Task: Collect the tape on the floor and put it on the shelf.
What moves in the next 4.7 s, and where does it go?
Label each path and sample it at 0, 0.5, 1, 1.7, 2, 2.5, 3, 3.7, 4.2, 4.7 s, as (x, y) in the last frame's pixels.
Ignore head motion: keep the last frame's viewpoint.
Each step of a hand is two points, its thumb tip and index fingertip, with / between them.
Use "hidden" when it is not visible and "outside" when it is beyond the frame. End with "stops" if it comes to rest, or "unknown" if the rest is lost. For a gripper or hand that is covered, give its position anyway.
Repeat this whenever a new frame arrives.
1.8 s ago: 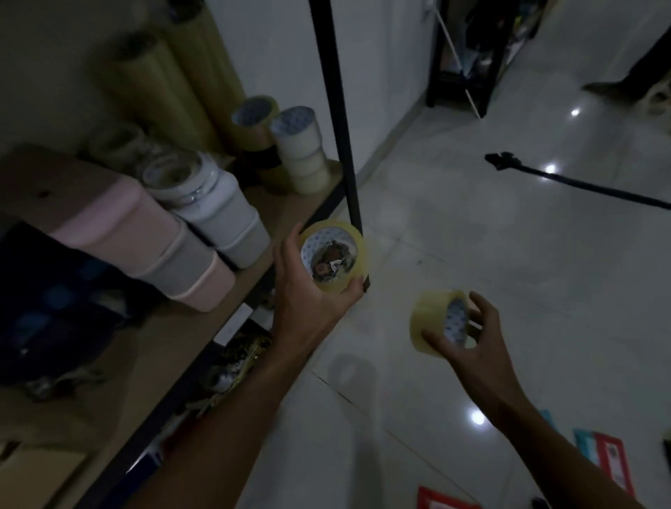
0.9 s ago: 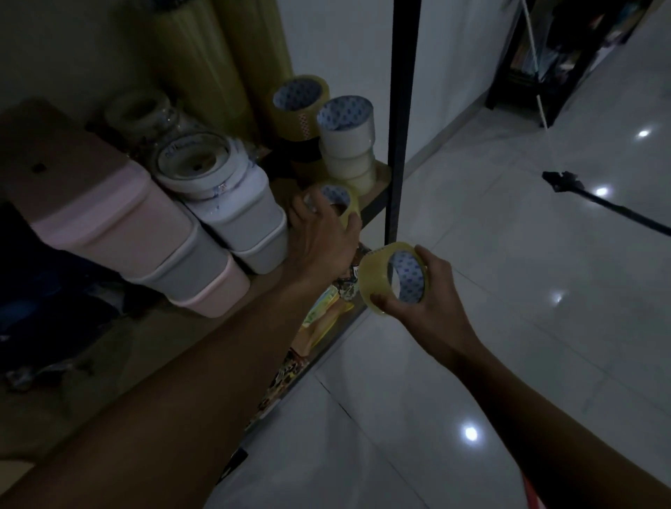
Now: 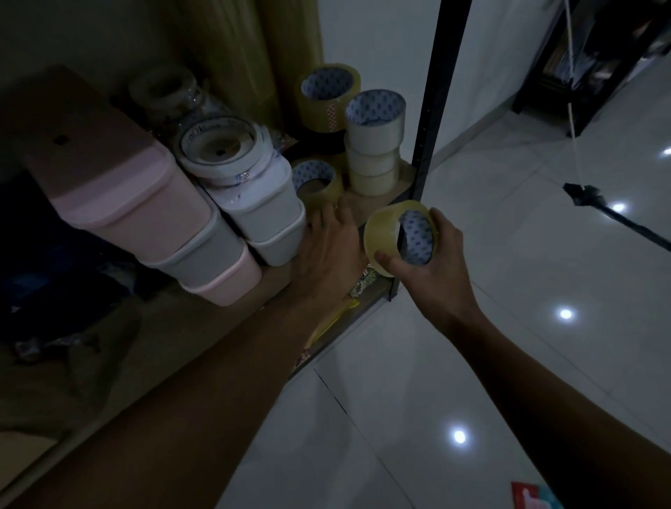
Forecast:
yellowish packing tape roll: (316, 183) (306, 177) (303, 174) (302, 172) stops
yellowish packing tape roll: (401, 238) (395, 237) (391, 222) (348, 128) (372, 67) (383, 20) (378, 15) (362, 15) (356, 19) (346, 12)
yellowish tape roll with red print: (328, 97) (328, 97) (328, 97) (328, 97) (328, 97) (332, 114) (329, 115) (306, 129) (301, 151) (305, 154)
left hand: (361, 245)/(341, 194) (366, 243)/(336, 190) (378, 242)/(332, 189) (362, 209)/(363, 191) (346, 142)/(320, 127) (326, 99)/(321, 92) (333, 107)/(324, 90) (308, 125)/(290, 103) (296, 156)/(287, 130) (309, 161)/(293, 137)
right hand: (378, 257)/(432, 209) (383, 250)/(427, 207) (384, 239)/(426, 194) (338, 163)/(390, 118) (354, 110)/(423, 62) (362, 58)/(436, 21) (361, 49)/(431, 11) (349, 42)/(418, 12) (343, 49)/(409, 9) (323, 48)/outside

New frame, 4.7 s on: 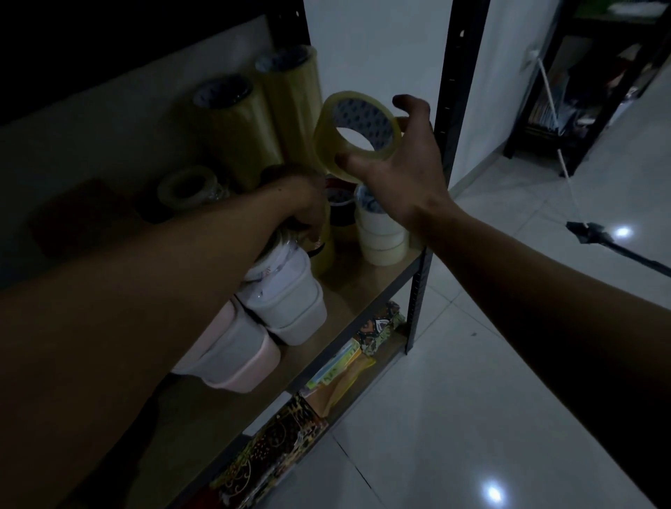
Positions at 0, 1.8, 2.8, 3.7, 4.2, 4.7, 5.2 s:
yellowish packing tape roll: (358, 135) (294, 197) (298, 241) hidden hidden hidden hidden
left hand: (322, 241)/(306, 219) (288, 195)/(290, 186) (389, 299)/(371, 307) outside outside outside outside
right hand: (335, 157)/(393, 98) (290, 217)/(313, 158) (463, 300)/(444, 284) outside outside outside outside

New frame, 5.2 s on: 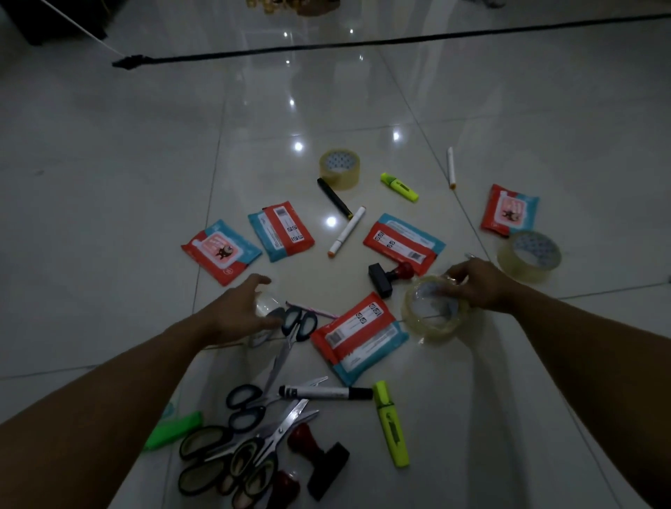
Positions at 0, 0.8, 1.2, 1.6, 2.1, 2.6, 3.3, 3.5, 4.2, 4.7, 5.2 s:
whitish clear tape roll: (265, 316) (274, 274) (271, 273) (264, 264) (262, 263) (282, 261) (283, 313) (280, 316) (273, 325) (267, 331) (267, 331)
plastic-wrapped yellowish tape roll: (435, 307) (413, 327) (413, 327) (413, 327) (413, 327) (413, 327) (404, 324) (404, 322) (399, 322) (404, 318) (361, 245)
yellowish packing tape roll: (529, 256) (527, 261) (514, 258) (432, 284) (410, 304) (415, 308) (419, 313) (417, 311) (412, 312) (422, 312) (382, 228)
left hand: (283, 321)/(272, 279) (284, 274)/(278, 239) (280, 274)/(274, 238) (274, 272)/(268, 231) (274, 274)/(275, 227) (286, 277)/(291, 230) (282, 329)/(302, 289) (283, 340)/(302, 302) (379, 337)/(385, 292) (418, 353)/(416, 289) (376, 286)/(356, 220)
right hand: (432, 288)/(442, 291) (495, 275)/(519, 267) (499, 263)/(515, 254) (420, 300)/(425, 285) (402, 329)/(403, 314) (406, 334)/(407, 320) (407, 346)/(405, 295) (409, 355)/(403, 273) (412, 353)/(401, 276) (420, 351)/(417, 274) (377, 278)/(396, 185)

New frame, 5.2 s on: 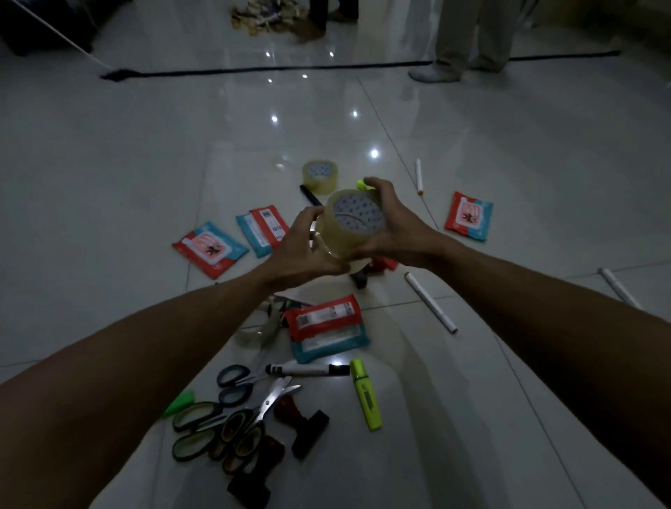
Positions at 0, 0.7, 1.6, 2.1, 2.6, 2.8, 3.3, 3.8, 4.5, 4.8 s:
plastic-wrapped yellowish tape roll: (337, 237) (24, 225) hidden hidden hidden hidden hidden hidden hidden hidden
yellowish packing tape roll: (353, 219) outside hidden hidden hidden hidden hidden hidden hidden hidden
left hand: (349, 267)/(331, 213) (45, 243)/outside unknown
right hand: (349, 258)/(364, 182) outside/(14, 136) unknown

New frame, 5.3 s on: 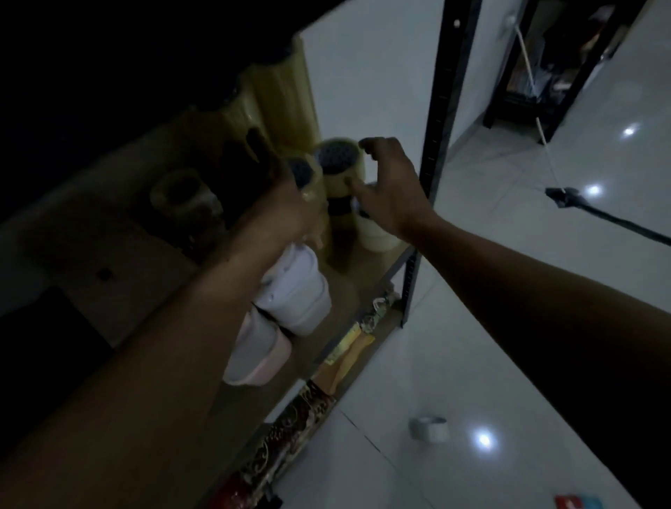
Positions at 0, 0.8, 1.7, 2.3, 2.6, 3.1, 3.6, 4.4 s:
whitish clear tape roll: (429, 429) (460, 430) (521, 479) outside outside outside outside outside
left hand: (338, 198)/(274, 160) (401, 426)/(403, 424) outside/(498, 446) outside outside/(596, 503) outside outside outside/(554, 490)
right hand: (349, 178)/(363, 146) (457, 438)/(469, 406) (521, 487)/(528, 483) outside outside outside outside outside

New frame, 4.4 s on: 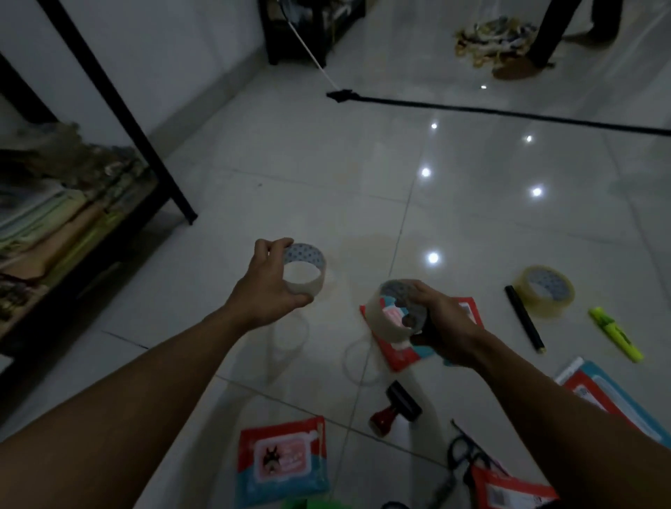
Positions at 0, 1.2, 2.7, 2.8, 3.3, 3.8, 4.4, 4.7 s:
whitish clear tape roll: (302, 269) outside outside outside outside outside hidden hidden
whitish clear tape roll: (396, 311) (77, 42) outside outside outside outside hidden hidden
left hand: (313, 296)/(292, 239) outside outside outside outside (38, 31)/(48, 21) (386, 314)/(390, 316) (441, 326)/(443, 324)
right hand: (402, 289)/(388, 288) (19, 25)/(103, 43) outside outside outside (175, 93)/(202, 67) (505, 357)/(506, 348) (560, 343)/(558, 338)

